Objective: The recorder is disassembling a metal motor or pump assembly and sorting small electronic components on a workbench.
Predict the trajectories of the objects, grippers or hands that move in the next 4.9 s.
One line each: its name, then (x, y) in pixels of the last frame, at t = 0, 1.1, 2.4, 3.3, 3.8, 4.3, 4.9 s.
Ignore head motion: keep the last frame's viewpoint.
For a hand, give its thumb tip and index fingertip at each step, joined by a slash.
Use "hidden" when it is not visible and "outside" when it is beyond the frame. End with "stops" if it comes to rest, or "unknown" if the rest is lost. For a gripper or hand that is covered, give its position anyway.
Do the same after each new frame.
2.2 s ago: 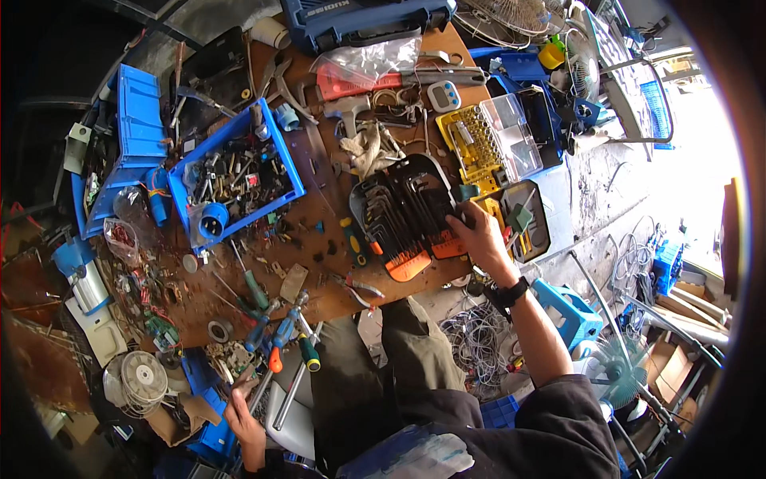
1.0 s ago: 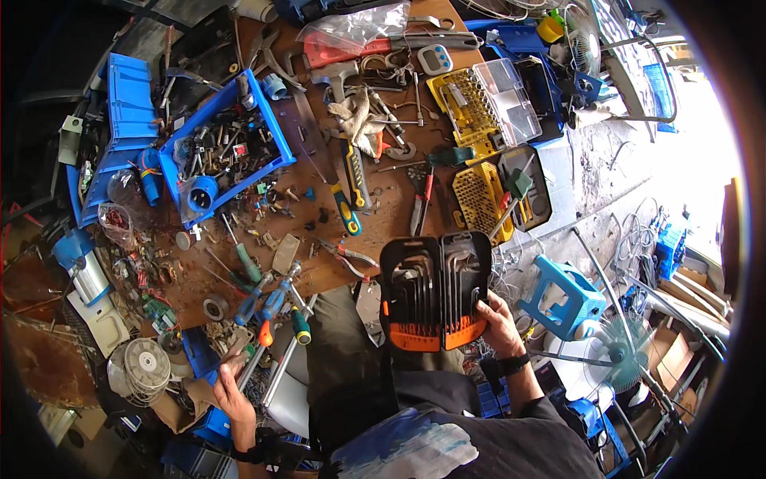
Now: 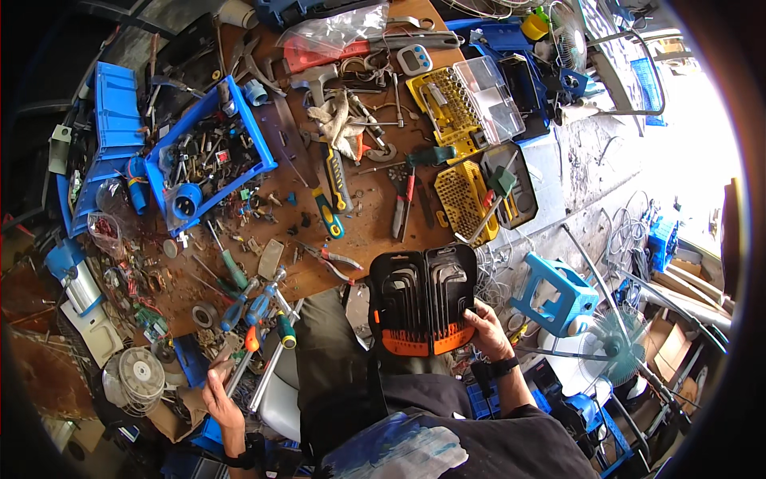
black and orange hex key case: (423, 299) (423, 299) (423, 295) (445, 296) (433, 263) (436, 191) (430, 166)
red-handled round-head wrench pliers: (402, 199) (402, 199) (402, 199) (390, 194) (346, 186) (288, 157) (310, 155)
left hand: (213, 380)/(212, 367) (215, 372)/(219, 363) (313, 274)/(308, 255) (388, 216)/(371, 217) (332, 209)/(320, 195) (284, 186)/(273, 169) (296, 189)/(286, 167)
right hand: (464, 312)/(456, 299) (460, 313)/(452, 302) (461, 311)/(454, 298) (473, 314)/(467, 302) (465, 281)/(459, 269) (464, 217)/(459, 203) (416, 193)/(430, 162)

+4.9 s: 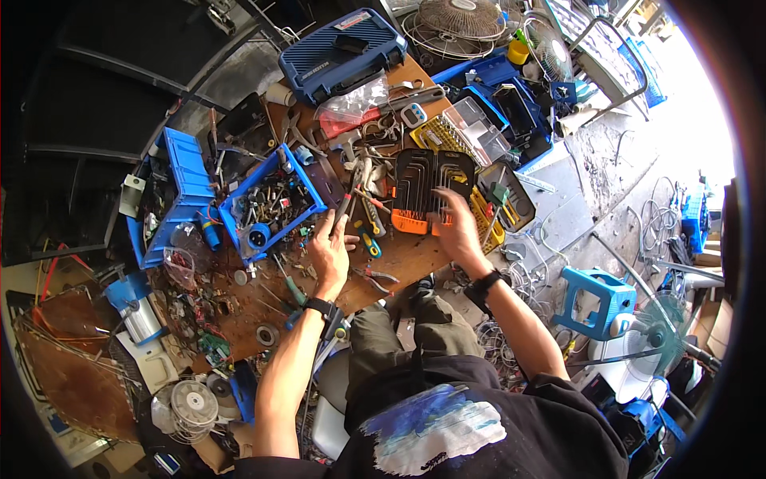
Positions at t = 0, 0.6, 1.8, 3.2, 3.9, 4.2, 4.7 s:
red-handled round-head wrench pliers: (351, 192) (295, 183) (374, 278) (369, 290) (364, 292) (359, 297) (348, 315)
left hand: (344, 217)/(335, 205) (297, 218)/(306, 213) (334, 334)/(344, 333) (334, 339)/(341, 337) stops
right hand: (433, 215)/(439, 189) (375, 207)/(381, 200) (354, 291)/(379, 313) (363, 303)/(362, 320) (356, 300)/(389, 320) (354, 305)/(385, 322) (352, 328)/(352, 341)

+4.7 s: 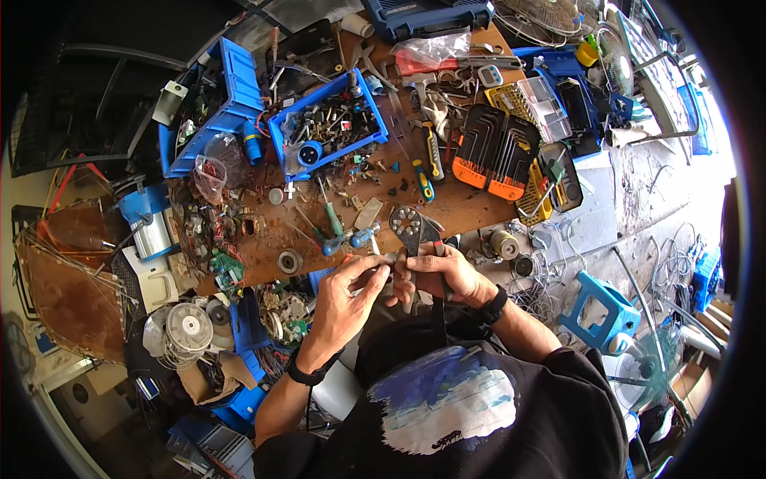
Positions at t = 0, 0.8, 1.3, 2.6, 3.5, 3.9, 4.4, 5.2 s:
red-handled round-head wrench pliers: (416, 239) (416, 243) (411, 241) (364, 278) (332, 279) (396, 247) (441, 213) (411, 129)
left hand: (386, 273)/(392, 265) (389, 275)/(389, 265) (392, 277)/(391, 268) (375, 276)/(369, 265) (357, 292)/(359, 264) (300, 293)/(301, 281) (323, 300)/(324, 288) (328, 298)/(329, 307)
right hand: (410, 257)/(406, 272) (406, 258)/(414, 275) (406, 258)/(420, 275) (395, 282)/(413, 292) (412, 286)/(398, 262) (441, 260)/(453, 255) (470, 221)/(482, 231) (423, 167)/(448, 157)

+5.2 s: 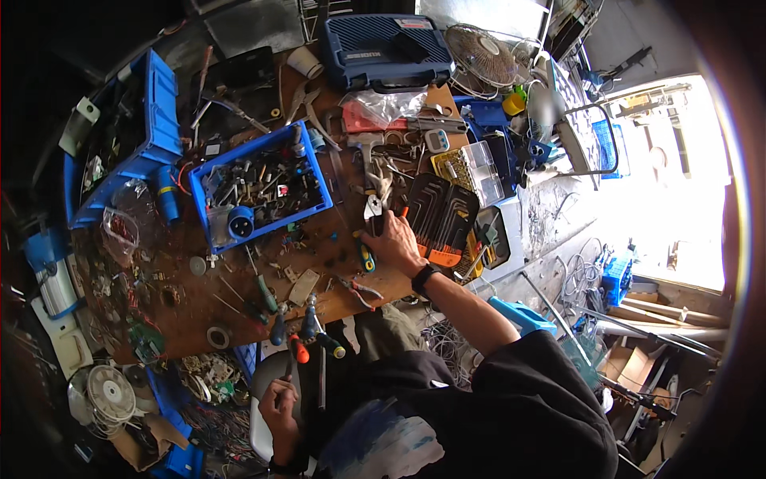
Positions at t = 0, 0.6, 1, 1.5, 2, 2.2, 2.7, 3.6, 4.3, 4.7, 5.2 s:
red-handled round-head wrench pliers: (375, 216) (398, 227) stops
dirty white work glove: (379, 180) (388, 170) (437, 178) (374, 222) (374, 222) (374, 222) (374, 222) (374, 222) (366, 227) (377, 216) (378, 213)
left hand: (288, 389)/(291, 397) (272, 381)/(281, 393) (271, 381)/(281, 393) (265, 386)/(276, 396) (265, 385)/(276, 397) (264, 387)/(276, 398) (264, 389)/(275, 397) (271, 385)/(281, 386) stops
right hand: (360, 235)/(383, 223) (395, 169)/(394, 174) (444, 167)/(444, 171) (383, 203)/(386, 189) (383, 184)/(390, 172) (374, 202)/(379, 191) (396, 180)/(396, 170) (424, 174)/(425, 167) (358, 237)/(349, 219) (379, 228)/(375, 206) (395, 247)/(394, 230)

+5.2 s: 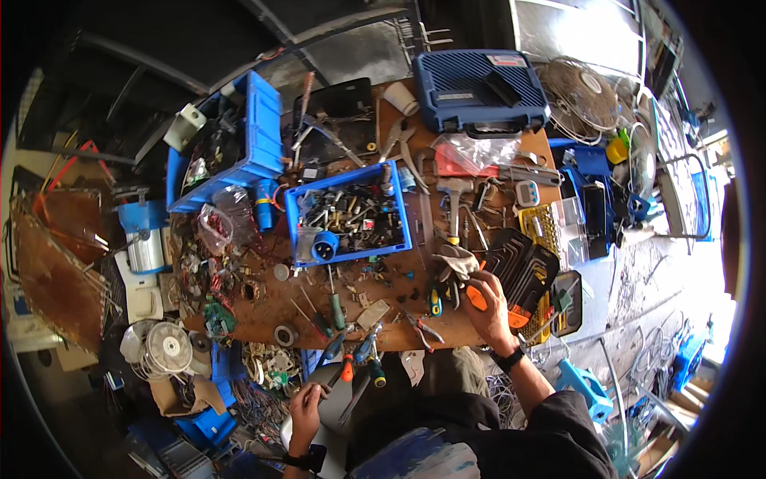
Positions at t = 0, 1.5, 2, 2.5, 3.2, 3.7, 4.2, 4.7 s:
left hand: (315, 386)/(323, 395) (320, 404)/(324, 389) (296, 361)/(265, 329) (304, 349)/(280, 321) (296, 336)/(283, 318) (292, 332)/(282, 317) (300, 342)/(283, 317) (299, 341)/(283, 320)
right hand: (463, 298)/(465, 281) (373, 401)/(369, 396) (401, 406)/(397, 406) (457, 430)/(466, 412) (368, 390)/(370, 388) (325, 342)/(319, 335) (330, 336)/(320, 327) (321, 341)/(317, 337)

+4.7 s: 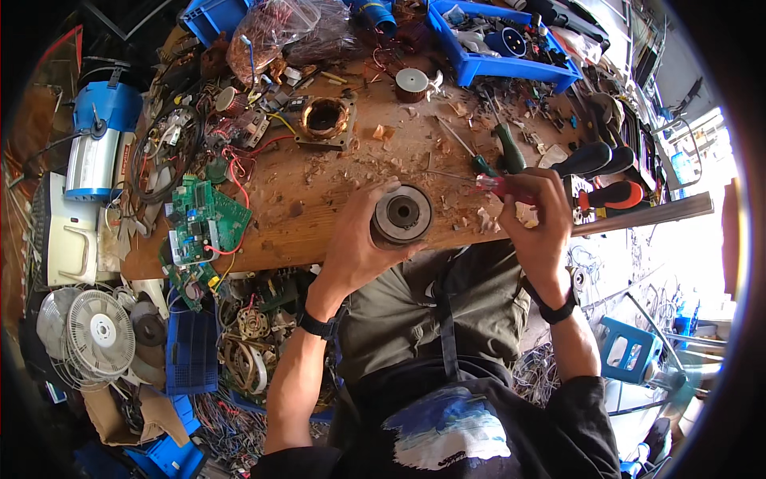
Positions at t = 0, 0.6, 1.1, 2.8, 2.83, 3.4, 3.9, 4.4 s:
red-handled screwdriver: (493, 184) (480, 200) (467, 184) (469, 196) stops
dark green-handled screwdriver: (482, 166) (482, 166) (482, 166) (482, 166) (482, 166) (496, 166) (520, 231) (508, 272)
left hand: (417, 242)/(396, 183) (416, 231)/(399, 192) (409, 230)/(394, 192) (395, 229)/(391, 197) (395, 229)/(390, 198) (400, 229)/(394, 194) (405, 228)/(401, 193) (408, 227)/(408, 193)
right hand: (509, 197)/(513, 179) (489, 210)/(496, 198) (476, 205)/(479, 190) (483, 223)/(483, 200) (485, 220)/(485, 196) (490, 182)/(498, 154) (501, 235)/(517, 213) (486, 272)/(508, 258)

